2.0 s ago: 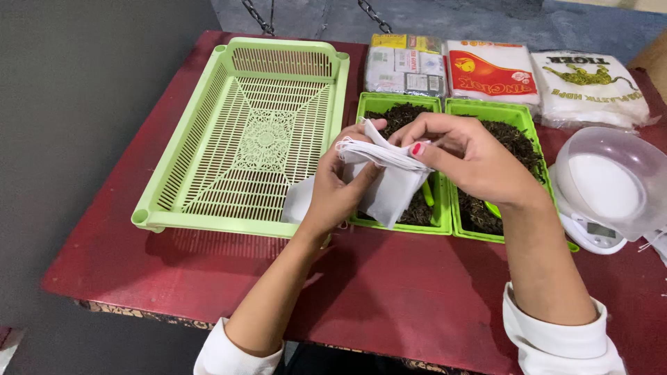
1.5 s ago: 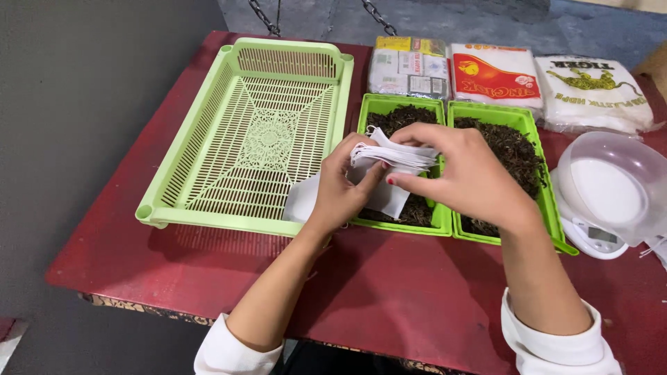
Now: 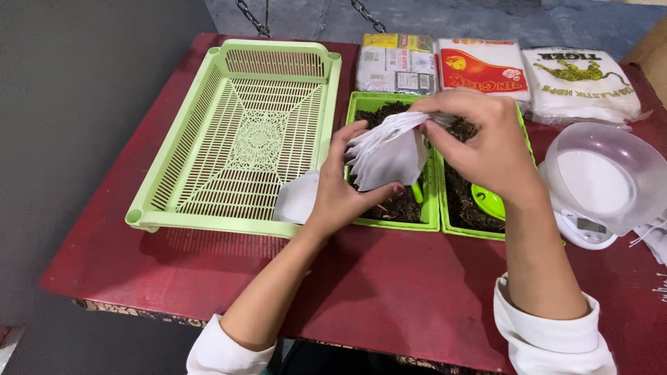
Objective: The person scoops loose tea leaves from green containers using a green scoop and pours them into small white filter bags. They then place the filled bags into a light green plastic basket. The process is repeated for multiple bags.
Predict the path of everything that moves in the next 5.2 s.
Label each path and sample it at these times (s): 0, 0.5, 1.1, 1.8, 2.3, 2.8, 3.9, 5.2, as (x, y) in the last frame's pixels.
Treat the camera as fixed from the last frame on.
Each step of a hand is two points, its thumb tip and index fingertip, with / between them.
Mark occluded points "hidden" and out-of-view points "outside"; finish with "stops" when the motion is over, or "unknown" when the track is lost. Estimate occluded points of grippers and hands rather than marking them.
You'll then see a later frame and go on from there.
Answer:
stack of filled white tea bags: (389, 153) (381, 146) (389, 143) (387, 137) (345, 170) (244, 110) (325, 135) (364, 173)
filled white tea bag: (296, 198) (296, 198) (296, 198) (296, 198) (296, 198) (296, 198) (394, 134) hidden
left hand: (398, 187)/(365, 126) (390, 165)/(324, 134) (387, 177)/(351, 156) (401, 174)/(343, 131) (339, 161)/(346, 145) (237, 112)/(228, 98) (317, 132)/(318, 128) (363, 167)/(368, 154)
right hand: (428, 122)/(413, 110) (427, 116)/(410, 111) (430, 110)/(424, 98) (426, 114)/(417, 97) (352, 155)/(348, 133) (332, 201)/(311, 196) (420, 112)/(408, 109) (362, 178)/(357, 146)

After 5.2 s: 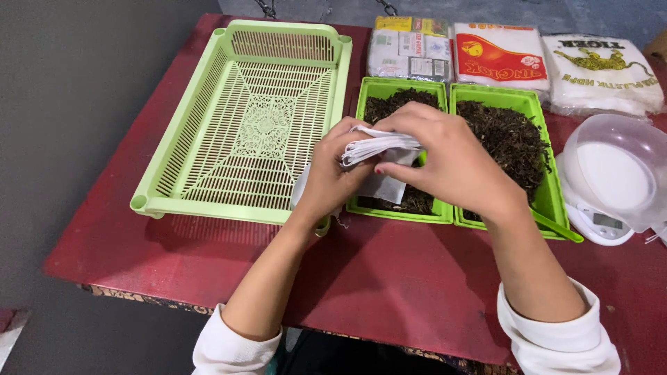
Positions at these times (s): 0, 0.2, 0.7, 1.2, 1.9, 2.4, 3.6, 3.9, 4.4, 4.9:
stack of filled white tea bags: (379, 164) (378, 160) (290, 111) (275, 106) (275, 106) (276, 107) (264, 114) (340, 152) (388, 168) (351, 150)
filled white tea bag: (300, 187) (300, 187) (300, 187) (300, 187) (287, 189) (289, 188) (321, 139) (400, 91) hidden hidden
left hand: (378, 156)/(384, 144) (375, 151)/(380, 141) (284, 98)/(269, 86) (266, 91)/(246, 75) (261, 94)/(248, 80) (263, 96)/(248, 80) (250, 106)/(242, 86) (338, 145)/(317, 93) (397, 161)/(387, 144) (347, 139)/(333, 113)
right hand: (377, 169)/(373, 134) (393, 143)/(378, 133) (369, 155)/(357, 126) (349, 215)/(318, 192) (326, 188)/(322, 185) (328, 189)/(321, 183) (362, 113)/(354, 108) (417, 82)/(414, 77) (402, 156)/(393, 144) (371, 135)/(363, 99)

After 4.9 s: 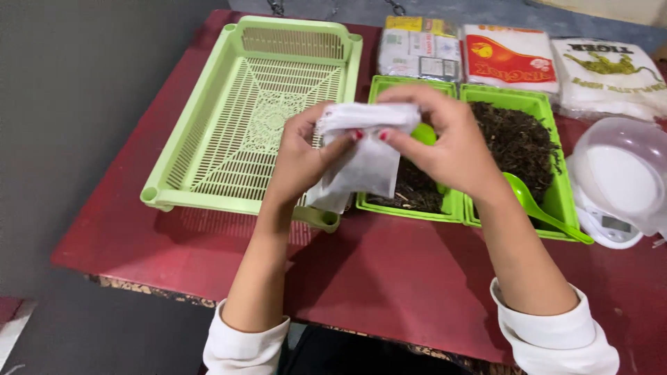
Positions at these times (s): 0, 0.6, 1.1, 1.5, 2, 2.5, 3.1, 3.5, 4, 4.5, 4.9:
stack of filled white tea bags: (365, 148) (302, 103) (303, 105) (305, 115) (392, 160) (390, 155) (383, 152) (273, 101) (274, 97) (273, 97) (268, 103)
filled white tea bag: (326, 198) (326, 198) (316, 184) (352, 149) (426, 120) hidden hidden hidden hidden hidden hidden
filled white tea bag: hidden hidden hidden (337, 188) (337, 188) (337, 188) (337, 188) (337, 188) (337, 188) (329, 176) (329, 185)
left hand: (360, 137)/(347, 111) (288, 96)/(223, 42) (291, 98)/(230, 43) (294, 118)/(256, 45) (389, 151)/(363, 84) (389, 150)/(355, 85) (386, 162)/(378, 131) (287, 94)/(255, 67) (278, 104)/(256, 82) (278, 102)/(255, 83) (274, 99)/(248, 68)
right hand: (385, 133)/(380, 97) (333, 204)/(338, 191) (338, 199)/(338, 206) (385, 135)/(370, 148) (399, 140)/(399, 99) (400, 148)/(396, 127) (394, 144)/(389, 97) (351, 198)/(346, 168) (345, 185)/(341, 179) (335, 187)/(333, 185) (327, 178)/(319, 175)

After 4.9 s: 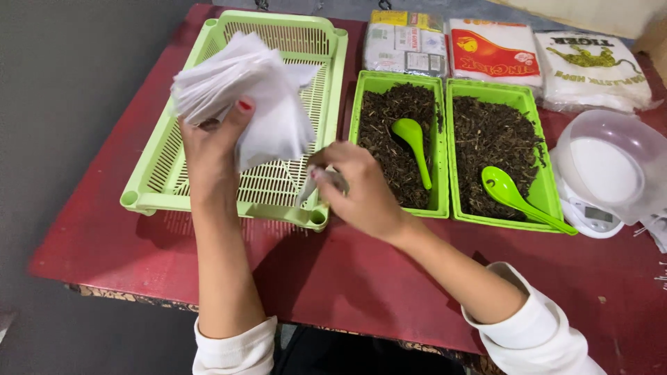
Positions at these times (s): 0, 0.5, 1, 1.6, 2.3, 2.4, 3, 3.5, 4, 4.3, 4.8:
stack of filled white tea bags: (253, 99) (383, 173) (394, 170) (380, 163) (409, 164) (414, 165) (321, 148) (263, 162) (276, 170) (269, 175) (274, 175)
filled white tea bag: (318, 183) (444, 106) (420, 134) hidden hidden hidden hidden hidden hidden hidden hidden
left hand: (259, 95)/(231, 63) (389, 177)/(383, 153) (388, 166)/(384, 155) (384, 162)/(377, 152) (406, 173)/(378, 131) (410, 166)/(390, 108) (324, 188)/(304, 86) (230, 108)/(191, 63) (229, 103)/(268, 110) (229, 102)/(290, 128) (249, 102)/(286, 136)
right hand: (317, 175)/(308, 172) (411, 111)/(413, 100) (403, 131)/(388, 143) (391, 186)/(381, 146) (419, 152)/(413, 127) (423, 153)/(417, 130) (334, 140)/(320, 110) (277, 147)/(271, 130) (289, 165)/(283, 150) (283, 172)/(267, 148) (290, 166)/(280, 147)

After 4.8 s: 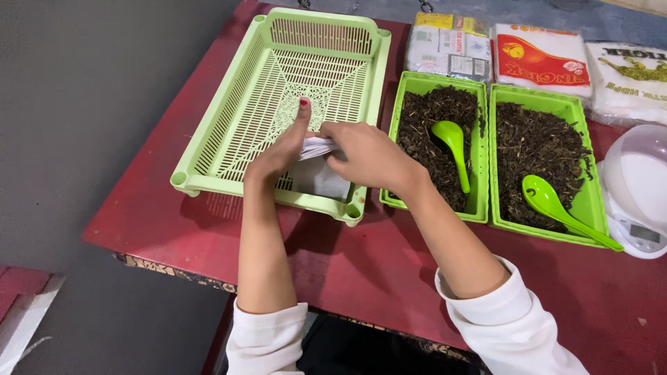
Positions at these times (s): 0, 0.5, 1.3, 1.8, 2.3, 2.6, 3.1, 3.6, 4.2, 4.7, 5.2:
stack of filled white tea bags: (320, 167) (316, 162) (325, 163) (329, 156) (334, 157) (329, 158) (333, 164) stops
left hand: (308, 94)/(331, 131) (301, 91)/(300, 116) (320, 100)/(302, 113) (257, 78)/(281, 95) (280, 73)/(299, 82) (281, 82)/(299, 89) (314, 83)/(319, 108) (272, 83)/(290, 76) (278, 89)/(297, 104) (330, 102)/(322, 130) (350, 107)/(327, 119)
right hand: (331, 159)/(322, 141) (329, 157)/(323, 129) (326, 144)/(323, 124) (329, 115)/(321, 119) (337, 142)/(328, 122) (341, 165)/(329, 132) (337, 167)/(336, 146) (324, 122)/(338, 96) (539, 123)/(528, 123) (588, 116)/(565, 120) (603, 113)/(580, 118)

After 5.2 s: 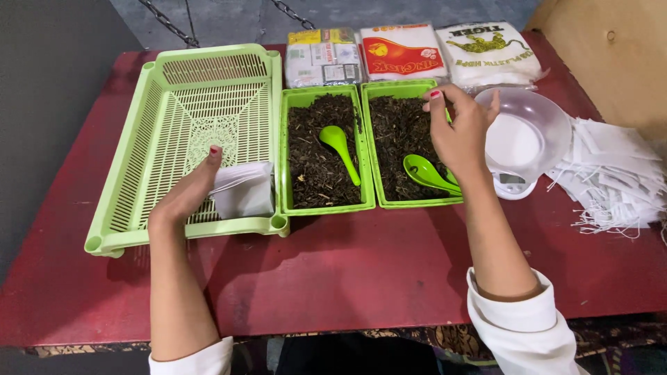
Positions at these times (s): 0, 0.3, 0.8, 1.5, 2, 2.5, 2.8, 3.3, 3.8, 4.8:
empty white filter bag: hidden hidden hidden hidden hidden (625, 126) (515, 90) (340, 142) (347, 155) (340, 148)
left hand: (219, 138)/(218, 151) (161, 135)/(181, 140) (321, 165)/(298, 125) (297, 179)/(311, 160) (307, 197)/(315, 166) (365, 180)/(362, 163) (361, 176)/(354, 158) (346, 156)/(318, 125) (346, 160)/(319, 122) (342, 172)/(330, 103)
right hand: (436, 92)/(423, 99) (489, 95)/(484, 97) (631, 139)/(643, 126) (584, 161)/(592, 144) (573, 149)/(601, 142) (617, 121)/(614, 117) (526, 101)/(520, 91) (359, 149)/(350, 141) (358, 163)/(354, 150) (372, 160)/(361, 155)

